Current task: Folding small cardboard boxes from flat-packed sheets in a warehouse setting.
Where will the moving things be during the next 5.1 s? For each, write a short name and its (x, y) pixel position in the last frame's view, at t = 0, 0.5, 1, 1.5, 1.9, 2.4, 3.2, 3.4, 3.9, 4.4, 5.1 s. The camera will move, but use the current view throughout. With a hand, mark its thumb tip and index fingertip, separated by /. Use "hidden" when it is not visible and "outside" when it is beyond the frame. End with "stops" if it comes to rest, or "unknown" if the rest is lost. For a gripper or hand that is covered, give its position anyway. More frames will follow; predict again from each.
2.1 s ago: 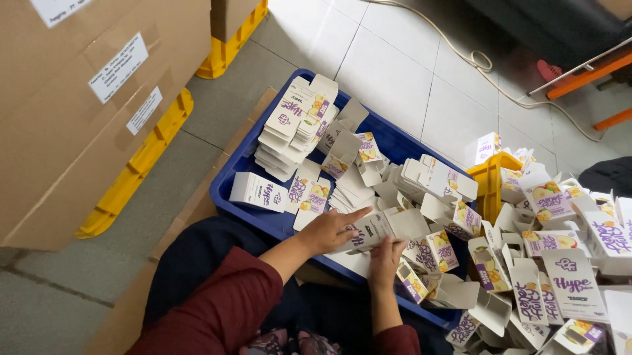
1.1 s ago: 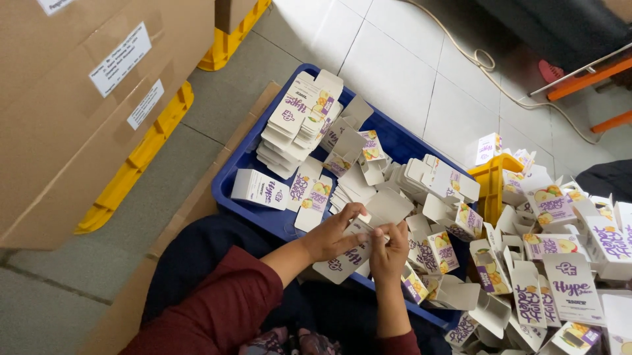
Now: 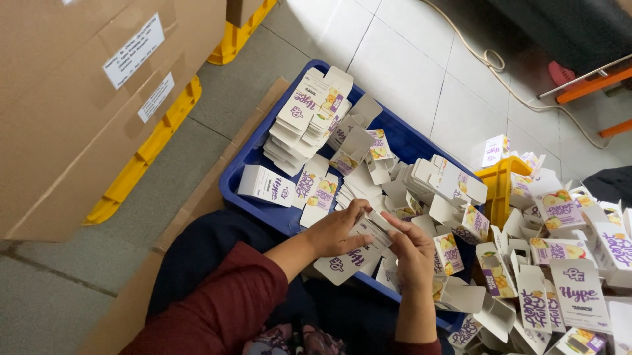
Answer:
white and purple Hype fruit-print carton: (359, 247) (359, 244) (360, 244) (358, 242) (359, 241) (362, 236) (357, 242) (358, 242) (359, 237) stops
right hand: (393, 235)/(389, 219) (399, 227)/(390, 216) (395, 229)/(389, 218) (390, 231)/(386, 219) (392, 233)/(388, 218) (394, 229)/(390, 217) (386, 230)/(380, 218) (385, 230)/(379, 219) (383, 226)/(380, 216) (380, 230)/(373, 213) (369, 233)/(377, 227)

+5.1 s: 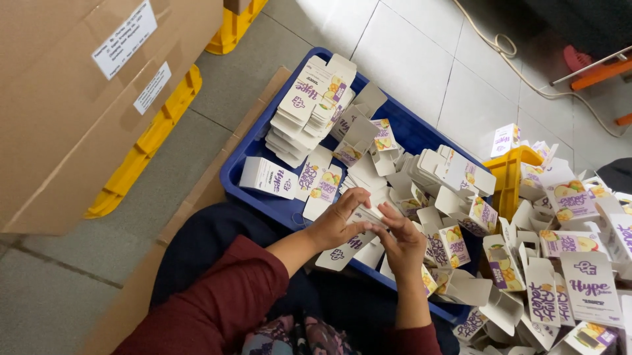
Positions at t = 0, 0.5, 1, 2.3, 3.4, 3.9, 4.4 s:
white and purple Hype fruit-print carton: (359, 229) (357, 235) (353, 227) (346, 174) stops
left hand: (374, 224)/(372, 206) (373, 217)/(364, 205) (361, 198)/(354, 194) (352, 181)/(333, 167) (349, 178)/(335, 173) stops
right hand: (371, 227)/(380, 221) (372, 221)/(372, 208) (378, 241)/(372, 209) (357, 225)/(384, 193) (351, 220)/(378, 195) (365, 210)/(378, 193) (371, 209)/(369, 206)

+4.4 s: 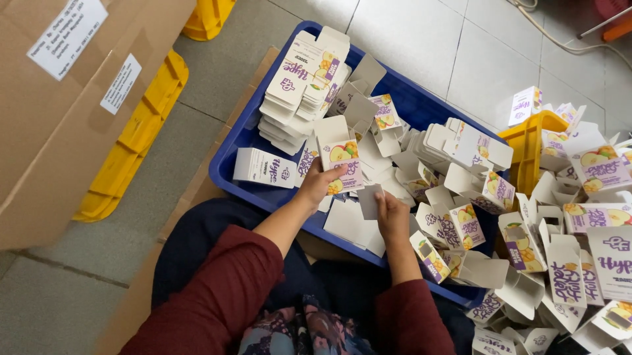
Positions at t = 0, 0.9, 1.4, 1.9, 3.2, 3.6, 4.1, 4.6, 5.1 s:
white and purple Hype fruit-print carton: (342, 163) (356, 183) (362, 192) (363, 196) (360, 187) (359, 191) (365, 197) (368, 195) (354, 200)
plain white cardboard insert: (370, 202) (386, 193) hidden hidden (401, 209) (407, 203) (395, 207) (394, 209) hidden
left hand: (349, 165)/(336, 159) (359, 186)/(353, 172) (356, 194)/(360, 183) (362, 201)/(363, 180) (353, 207)/(350, 173) (355, 214)/(358, 177) (355, 214)/(366, 179) (359, 195)/(355, 161) (352, 170)/(354, 173)
right hand: (375, 194)/(374, 191) (384, 190)/(383, 189) (370, 197)/(375, 187) (366, 198)/(382, 184) (412, 214)/(395, 197) (392, 220)/(411, 198) (396, 221)/(398, 196) (394, 219)/(390, 204) (388, 220)/(375, 211)

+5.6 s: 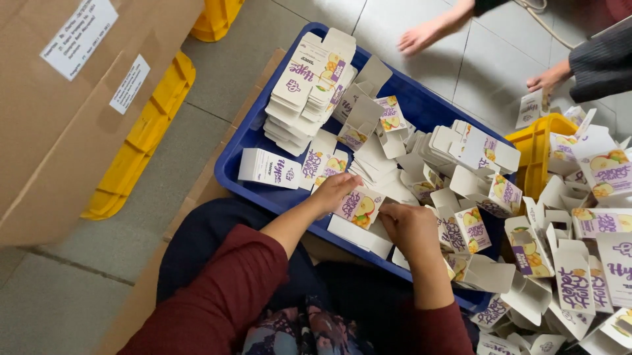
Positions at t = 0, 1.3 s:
white and purple Hype fruit-print carton: (358, 206) (371, 197)
left hand: (360, 176)/(361, 187) (357, 171)/(359, 169)
right hand: (385, 213)/(378, 212) (355, 215)/(376, 195)

